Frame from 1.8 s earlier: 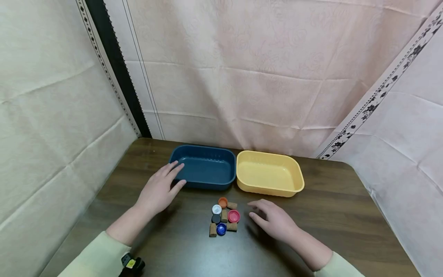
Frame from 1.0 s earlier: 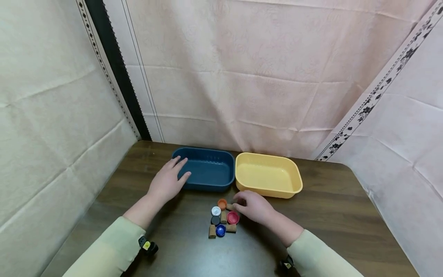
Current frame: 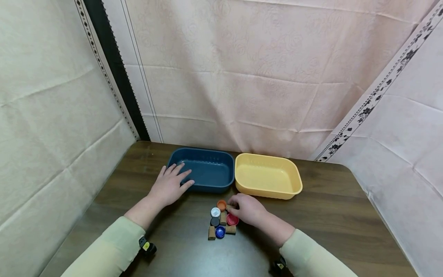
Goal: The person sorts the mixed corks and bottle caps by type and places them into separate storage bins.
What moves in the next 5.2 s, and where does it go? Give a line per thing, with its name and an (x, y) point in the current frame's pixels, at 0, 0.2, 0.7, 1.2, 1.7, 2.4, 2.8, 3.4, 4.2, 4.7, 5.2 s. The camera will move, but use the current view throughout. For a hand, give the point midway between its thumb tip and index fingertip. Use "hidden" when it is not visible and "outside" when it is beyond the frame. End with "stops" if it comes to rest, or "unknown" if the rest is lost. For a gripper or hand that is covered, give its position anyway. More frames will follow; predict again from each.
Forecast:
brown cork: (230, 208) (230, 208) (229, 207) (232, 203) (231, 194) (226, 176) (215, 165) (208, 165) stops
right hand: (225, 208) (225, 208) (226, 207) (228, 203) (226, 192) (223, 175) (211, 164) (206, 165) (208, 168) (208, 166) (205, 159)

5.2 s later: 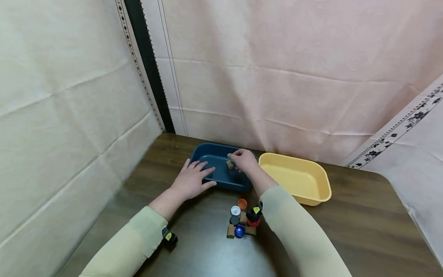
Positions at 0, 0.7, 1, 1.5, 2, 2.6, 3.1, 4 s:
brown cork: (251, 230) (251, 230) (251, 230) (251, 230) (251, 230) (249, 231) (249, 231) (253, 218)
right hand: (229, 157) (253, 188) (260, 204) (254, 222) (250, 234) (245, 234) (246, 232) (249, 218)

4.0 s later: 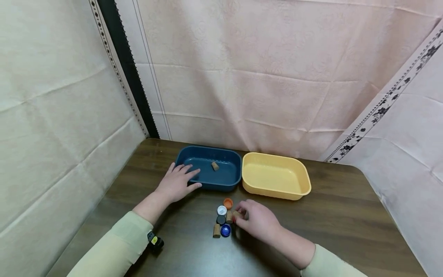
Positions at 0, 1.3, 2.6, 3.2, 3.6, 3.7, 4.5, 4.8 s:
brown cork: (237, 215) (222, 163) hidden hidden (223, 166) stops
right hand: (233, 216) (220, 163) (220, 165) (221, 158) (223, 156) (224, 157) (242, 198) (246, 208)

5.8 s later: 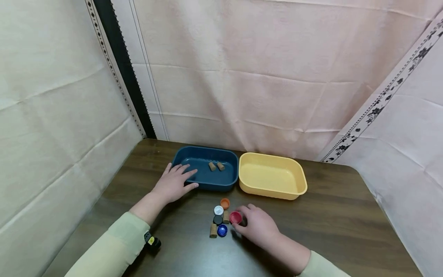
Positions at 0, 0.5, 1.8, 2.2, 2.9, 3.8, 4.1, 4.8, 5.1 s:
red bottle cap: (235, 218) (235, 219) (238, 214) (242, 198) (257, 175) (249, 171) stops
right hand: (233, 219) (230, 220) (233, 215) (237, 200) (249, 171) (245, 170) (248, 171) (247, 172) (249, 166)

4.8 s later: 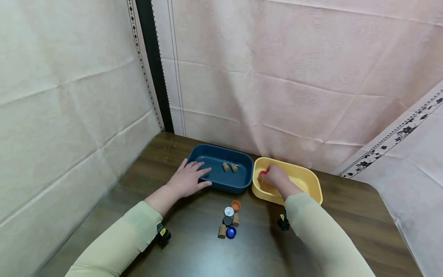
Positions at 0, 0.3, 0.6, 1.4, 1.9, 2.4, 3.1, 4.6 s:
brown cork: (236, 219) (236, 219) (236, 219) (236, 219) (236, 219) (236, 219) (236, 219) (245, 201)
right hand: (261, 176) (263, 171) (267, 164) (270, 192) (258, 205) (239, 216) (232, 219) (242, 200)

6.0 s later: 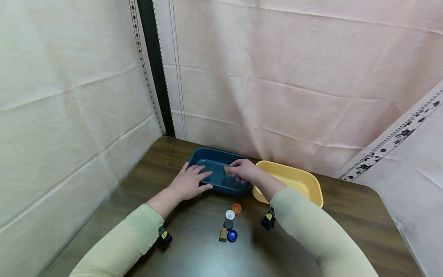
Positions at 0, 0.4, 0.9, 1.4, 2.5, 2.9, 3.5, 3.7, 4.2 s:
brown cork: (228, 171) (225, 171) (221, 168) stops
right hand: (226, 170) (220, 170) (218, 167) (217, 168) (226, 156) (235, 160) (244, 185) (245, 191) (237, 207)

